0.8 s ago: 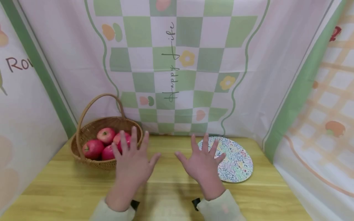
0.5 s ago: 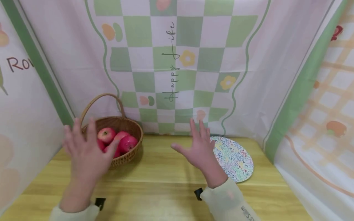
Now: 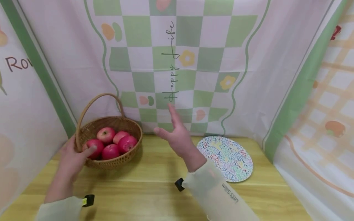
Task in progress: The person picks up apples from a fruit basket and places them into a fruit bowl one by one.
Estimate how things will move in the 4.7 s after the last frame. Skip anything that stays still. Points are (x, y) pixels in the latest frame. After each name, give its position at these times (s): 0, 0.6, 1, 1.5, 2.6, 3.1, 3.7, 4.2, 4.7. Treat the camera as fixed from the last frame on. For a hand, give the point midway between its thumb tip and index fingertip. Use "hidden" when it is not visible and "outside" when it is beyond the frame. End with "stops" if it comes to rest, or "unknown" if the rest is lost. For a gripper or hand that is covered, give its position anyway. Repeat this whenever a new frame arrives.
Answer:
wicker basket with handle: (108, 142) (108, 142) (114, 141) (124, 140) (144, 142) (144, 142) (143, 141) (138, 141) (135, 142)
red apple: (128, 144) (129, 146) (135, 149) (141, 151) (156, 156) (156, 158) (159, 156) (159, 153) (170, 149)
red apple: (121, 137) (122, 137) (127, 138) (136, 138) (154, 141) (155, 142) (155, 140) (154, 143) (153, 144)
red apple: (106, 135) (106, 134) (112, 132) (121, 129) (142, 128) (144, 129) (143, 129) (141, 133) (138, 134)
red apple: (111, 152) (112, 153) (117, 154) (124, 152) (140, 152) (141, 152) (142, 155) (143, 158) (143, 158)
left hand: (93, 139) (101, 146) (111, 148) (121, 148) (140, 149) (139, 150) (137, 149) (132, 149) (130, 150)
right hand: (169, 114) (150, 117) (141, 126) (146, 137) (157, 153) (159, 153) (162, 154) (165, 153) (178, 150)

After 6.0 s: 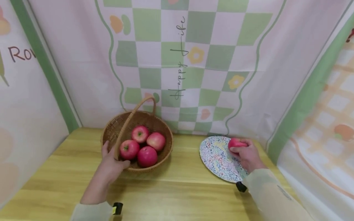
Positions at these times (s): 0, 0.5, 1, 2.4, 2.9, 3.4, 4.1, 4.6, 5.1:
wicker basket with handle: (137, 141) (137, 141) (137, 140) (140, 140) (143, 141) (146, 141) stops
red apple: (237, 146) (233, 143) (229, 139) stops
red apple: (156, 141) (156, 141) (156, 141) (156, 141) (156, 141) (159, 145) (160, 143) (161, 143) (163, 143)
left hand: (131, 151) (130, 150) (131, 151) (134, 148) (137, 149) (140, 149) stops
right hand: (241, 145) (238, 140) (241, 139) (180, 126) (165, 143) (167, 148) (164, 148) (162, 143) (169, 144)

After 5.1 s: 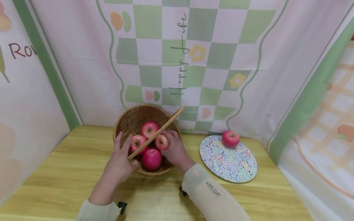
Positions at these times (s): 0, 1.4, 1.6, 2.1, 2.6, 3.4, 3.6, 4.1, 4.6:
red apple: (163, 142) (168, 135) (168, 136) (173, 137) (191, 146) (245, 157) (250, 157) (248, 155) (247, 154)
right hand: (169, 142) (176, 134) (177, 134) (181, 134) (200, 142) (250, 152) (255, 152) stops

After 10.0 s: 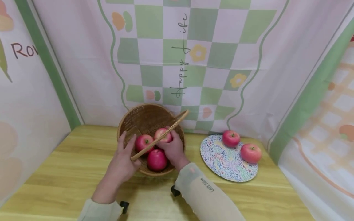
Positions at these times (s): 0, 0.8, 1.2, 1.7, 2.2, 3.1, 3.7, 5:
wicker basket with handle: (151, 139) (146, 139) stops
red apple: (163, 136) (160, 133) (160, 136) (175, 145) (204, 157) (224, 154) (214, 146) (212, 143)
left hand: (144, 148) (139, 148) stops
right hand: (168, 134) (167, 130) (169, 131) (183, 142) (211, 153) (231, 148) (225, 142) (223, 132)

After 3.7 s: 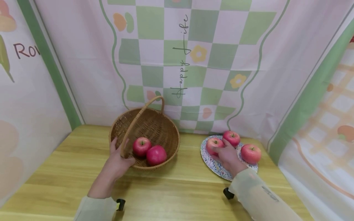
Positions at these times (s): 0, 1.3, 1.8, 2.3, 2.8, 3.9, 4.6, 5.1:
wicker basket with handle: (145, 138) (145, 139) (146, 138) (148, 139) (148, 139) stops
red apple: (157, 155) (157, 155) (157, 155) (157, 155) (157, 157) (157, 159) (161, 149) (168, 142)
left hand: (137, 149) (138, 148) (139, 148) (142, 148) stops
right hand: (225, 143) (223, 132) (201, 127) (169, 141) (160, 151) (160, 162) (169, 142) (176, 135)

